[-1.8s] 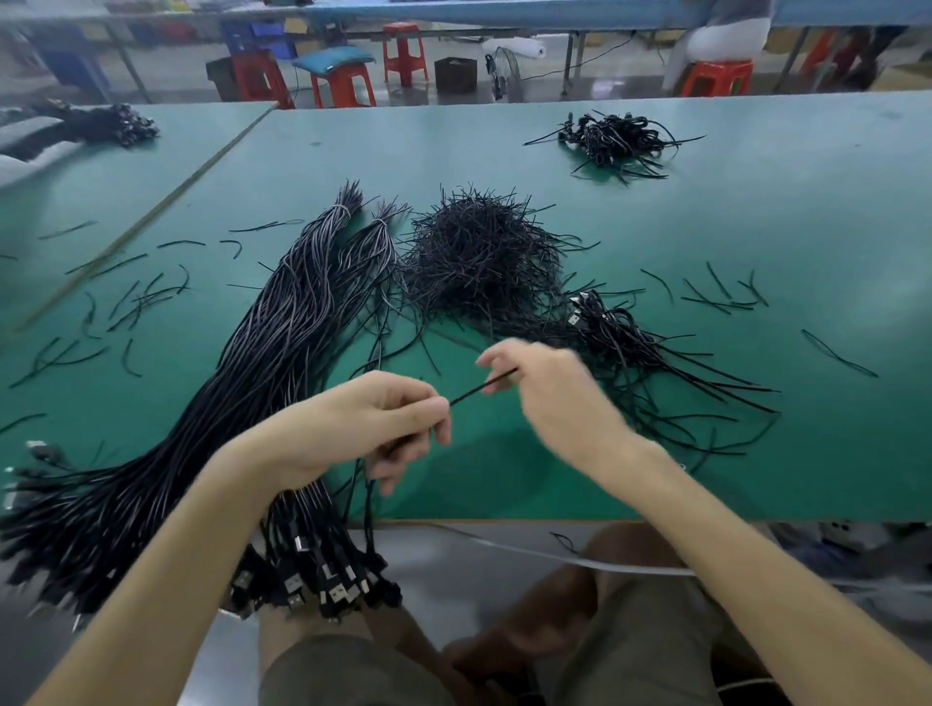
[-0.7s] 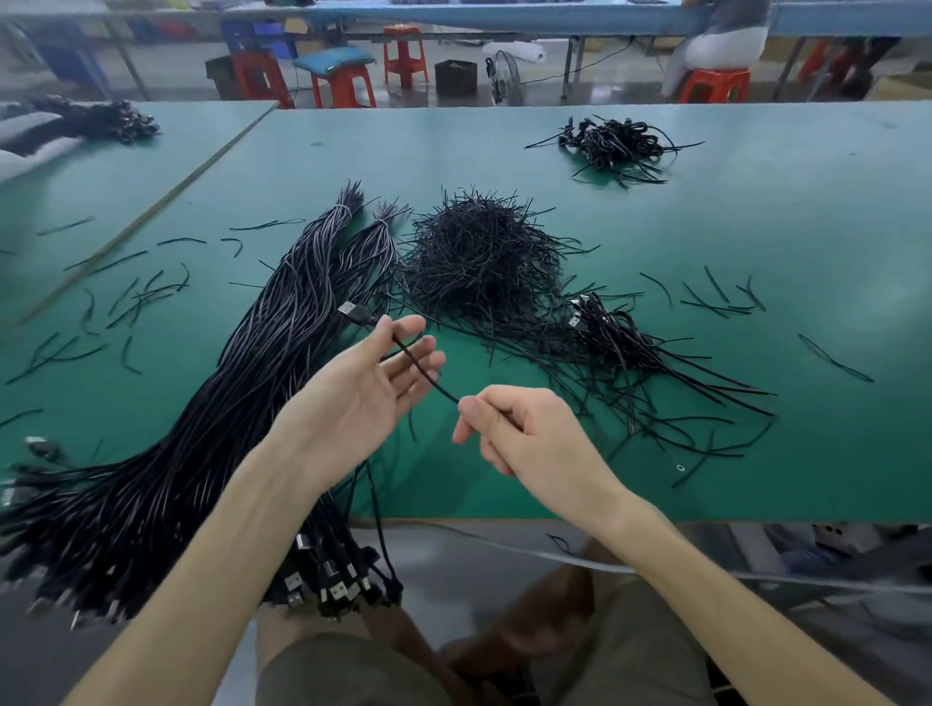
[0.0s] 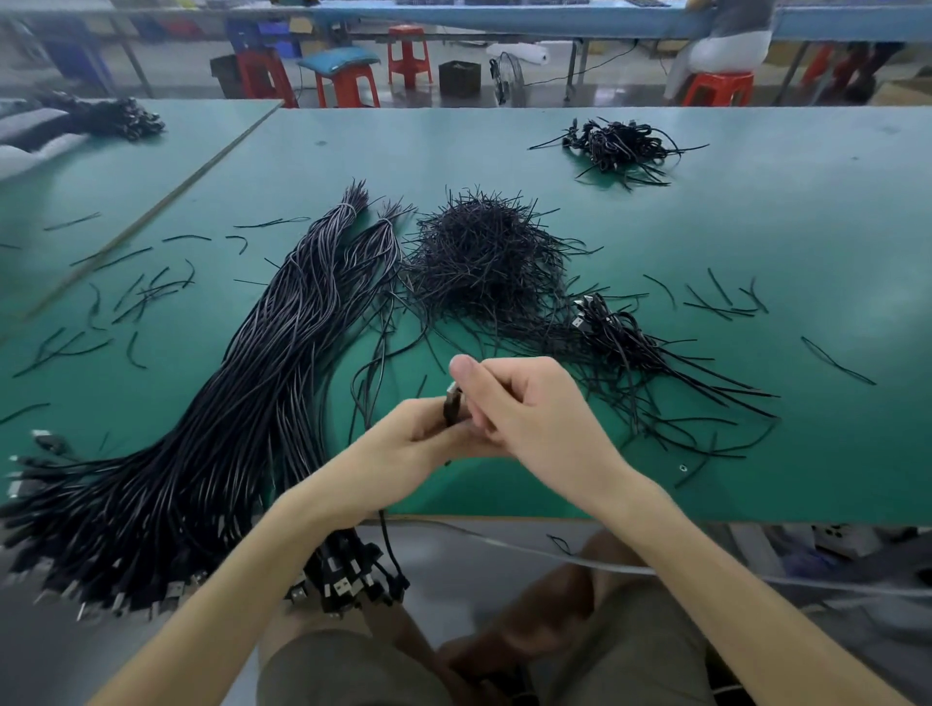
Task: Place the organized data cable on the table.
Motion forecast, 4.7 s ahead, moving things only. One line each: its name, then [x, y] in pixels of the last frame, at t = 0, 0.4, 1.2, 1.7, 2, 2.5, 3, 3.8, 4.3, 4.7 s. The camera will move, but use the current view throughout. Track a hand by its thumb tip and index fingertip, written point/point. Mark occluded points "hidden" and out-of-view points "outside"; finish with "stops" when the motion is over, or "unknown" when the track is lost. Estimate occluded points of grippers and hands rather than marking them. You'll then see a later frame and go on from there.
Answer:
black USB data cable: [453, 408] [429, 409] [389, 379] [449, 389] [409, 384] [408, 406] [444, 397] [436, 433] [444, 419] [435, 442]
left hand: [481, 426]/[502, 438] [434, 373]/[499, 363] [363, 322]/[418, 304] [459, 385]/[499, 423] [384, 329]/[445, 326] [400, 340]/[424, 390] [448, 409]/[488, 407] [443, 416]/[422, 441] [431, 408]/[429, 416] [447, 449]/[426, 472]
right hand: [457, 362]/[493, 432] [443, 396]/[466, 467] [426, 394]/[479, 451] [466, 327]/[499, 401] [431, 383]/[441, 442] [416, 439]/[413, 357] [440, 430]/[431, 390] [457, 439]/[432, 437] [474, 449]/[452, 419] [486, 457]/[451, 446]

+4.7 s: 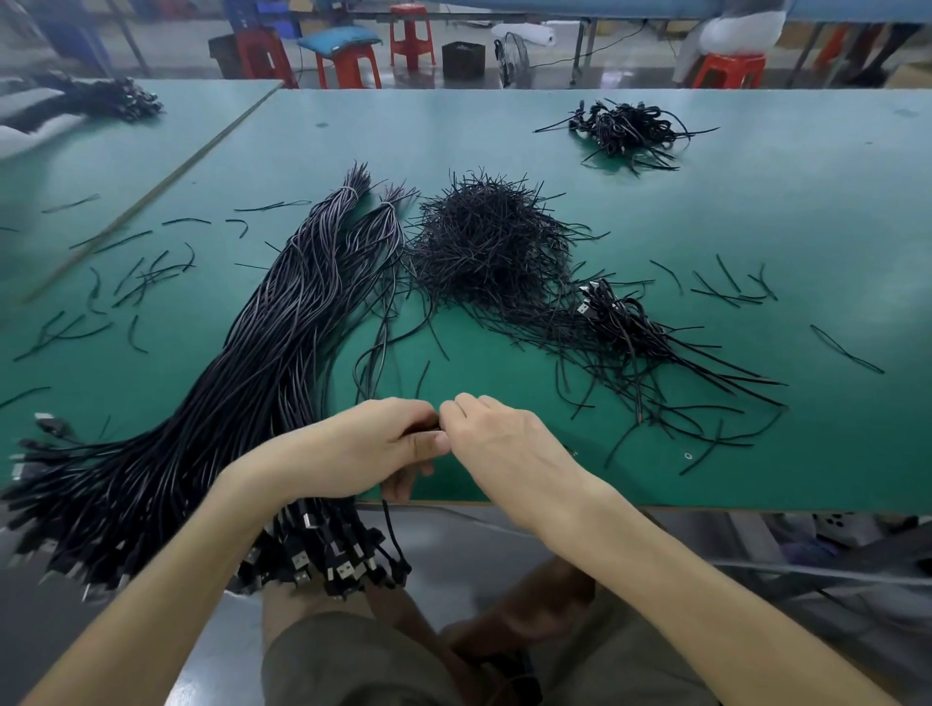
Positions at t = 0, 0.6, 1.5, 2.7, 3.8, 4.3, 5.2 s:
black USB data cable: [437, 426] [444, 392] [373, 352] [456, 359] [458, 381] [449, 372] [458, 405]
short black twist tie: [422, 378] [422, 378] [415, 387] [458, 377] [459, 387] [452, 384] [461, 406]
left hand: [449, 434]/[427, 456] [452, 374]/[459, 420] [366, 357]/[374, 382] [449, 346]/[439, 398] [453, 361]/[432, 413] [438, 357]/[418, 410] [465, 420]/[471, 396]
right hand: [488, 442]/[454, 431] [493, 397]/[455, 385] [414, 376]/[424, 368] [457, 376]/[468, 360] [457, 394]/[473, 383] [452, 386]/[462, 418] [469, 410]/[482, 434]

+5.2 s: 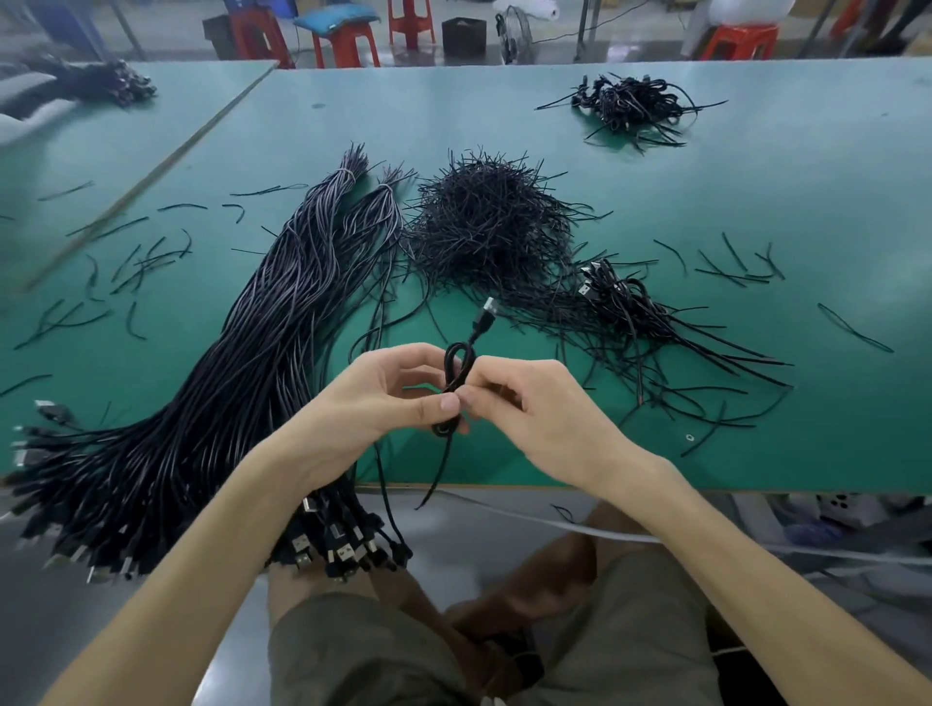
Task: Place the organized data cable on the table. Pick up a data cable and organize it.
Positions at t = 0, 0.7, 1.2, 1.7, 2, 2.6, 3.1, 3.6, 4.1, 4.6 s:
black USB data cable: [453, 387] [467, 335] [470, 352] [493, 361] [503, 370] [615, 278] [607, 286] [607, 286] hidden hidden
black USB data cable: hidden hidden hidden hidden hidden [361, 345] [425, 336] [445, 352] [440, 277] [475, 349]
short black twist tie: [456, 389] [474, 345] [474, 371] [489, 377] [509, 376] hidden hidden hidden hidden hidden
left hand: [462, 403]/[468, 379] [412, 330]/[430, 365] [457, 346]/[459, 365] [484, 373]/[485, 386] [489, 363]/[493, 364] [362, 347]/[332, 353] [444, 347]/[437, 355] [412, 400]/[390, 445] [442, 289]/[439, 347] [402, 305]/[429, 292]
right hand: [466, 393]/[480, 417] [477, 356]/[484, 390] [471, 375]/[471, 398] [533, 367]/[531, 375] [522, 370]/[508, 354] [626, 279]/[633, 274] [441, 340]/[415, 307] [492, 302]/[477, 326] [462, 305]/[475, 184] [511, 382]/[498, 402]

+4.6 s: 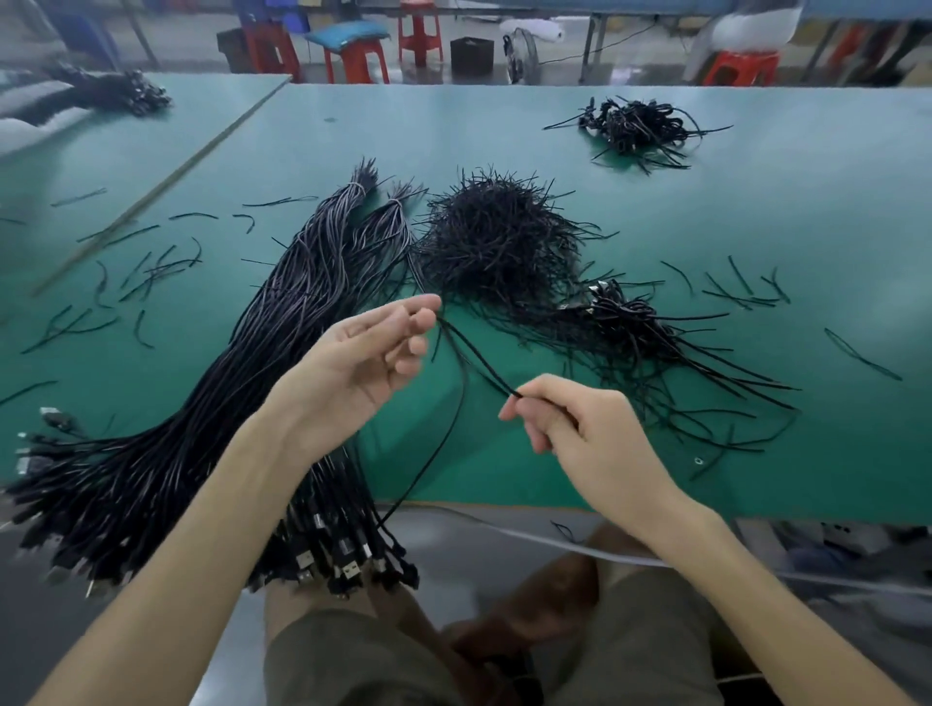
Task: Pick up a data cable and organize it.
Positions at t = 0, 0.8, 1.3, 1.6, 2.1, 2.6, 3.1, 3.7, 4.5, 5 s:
black USB data cable: [488, 367] [482, 429] [481, 394] [432, 396] [436, 377] [447, 424] [398, 369] [456, 394] [438, 373] [453, 406]
left hand: [417, 322]/[443, 309] [399, 287]/[421, 373] [499, 411]/[506, 450] [415, 322]/[488, 327] [429, 372]/[472, 395] [486, 443]/[436, 502] [377, 322]/[438, 322] [427, 315]/[438, 369] [443, 372]/[480, 361] [440, 394]/[425, 400]
right hand: [522, 401]/[509, 421] [506, 434]/[525, 480] [496, 354]/[515, 421] [450, 436]/[453, 495] [462, 344]/[503, 411] [447, 342]/[511, 393] [420, 369]/[429, 432] [436, 431]/[428, 346] [427, 411]/[431, 386] [451, 431]/[458, 396]

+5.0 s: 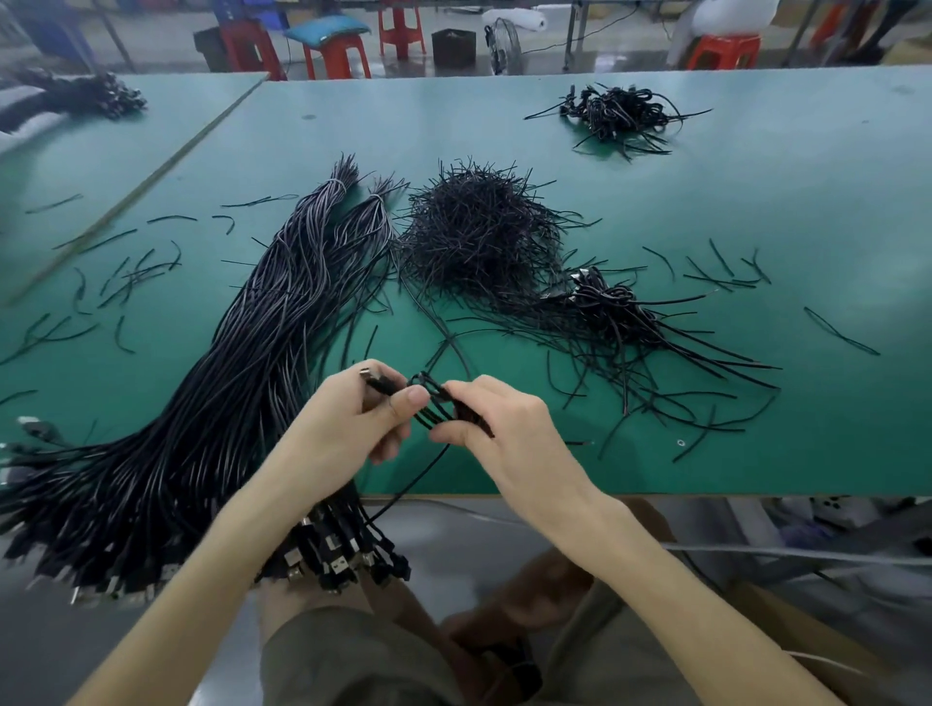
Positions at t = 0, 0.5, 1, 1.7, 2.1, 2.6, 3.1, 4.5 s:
black USB data cable: [434, 400] [444, 430] [461, 398] [432, 357] [412, 331] [414, 333] [439, 345] [447, 376]
short black twist tie: hidden hidden hidden hidden [469, 334] [460, 320] [438, 358] [447, 377]
left hand: [420, 389]/[406, 395] [450, 425]/[422, 457] [449, 390]/[442, 435] [425, 356]/[423, 396] [408, 332]/[420, 365] [407, 335]/[419, 367] [424, 338]/[435, 386] [442, 347]/[432, 424]
right hand: [433, 425]/[440, 389] [467, 437]/[450, 440] [453, 409]/[464, 388] [469, 369]/[453, 326] [482, 321]/[494, 320] [472, 314]/[475, 324] [441, 359]/[452, 363] [453, 387]/[460, 406]

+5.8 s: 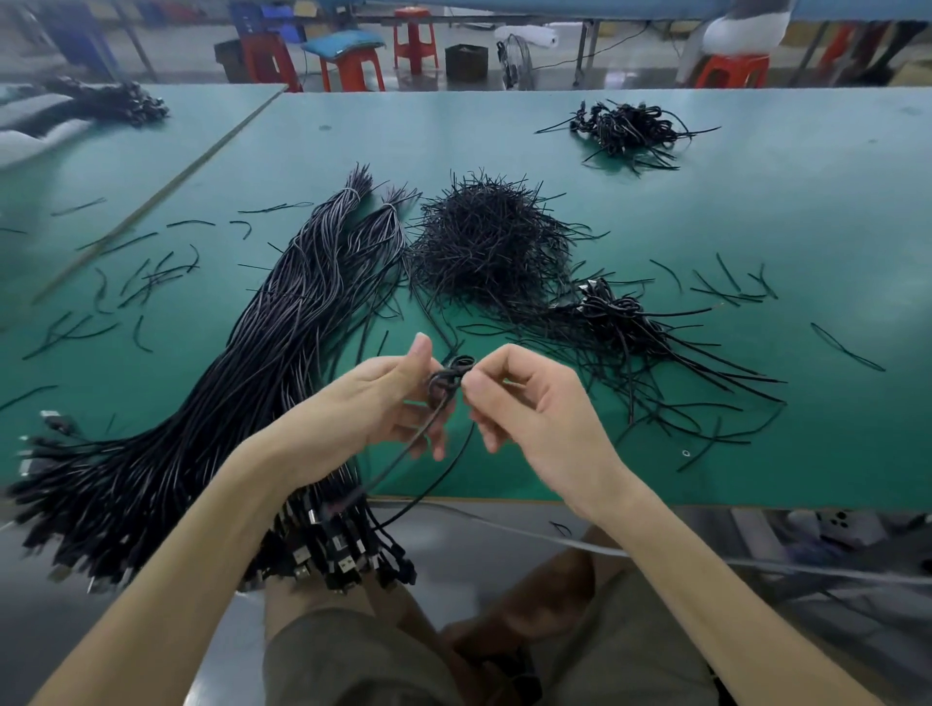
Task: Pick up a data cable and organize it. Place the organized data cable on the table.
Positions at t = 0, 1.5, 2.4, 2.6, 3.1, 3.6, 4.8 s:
black USB data cable: [449, 378] [448, 379] [510, 383] [560, 300] [581, 311] stops
black USB data cable: [466, 441] [466, 441] [466, 441] [473, 395] [492, 387] [507, 274] [472, 361]
short black twist tie: [457, 377] [463, 369] [520, 392] hidden hidden hidden hidden
left hand: [437, 348]/[452, 413] [444, 376]/[458, 370] [485, 386]/[478, 354] [502, 429]/[464, 414] [504, 405]/[500, 410] [418, 328]/[427, 361] [384, 299]/[406, 290]
right hand: [468, 382]/[477, 404] [466, 378]/[470, 398] [535, 377]/[515, 371] [582, 297]/[568, 289] [519, 407]/[481, 390] [562, 348]/[570, 322] [493, 396]/[496, 432]

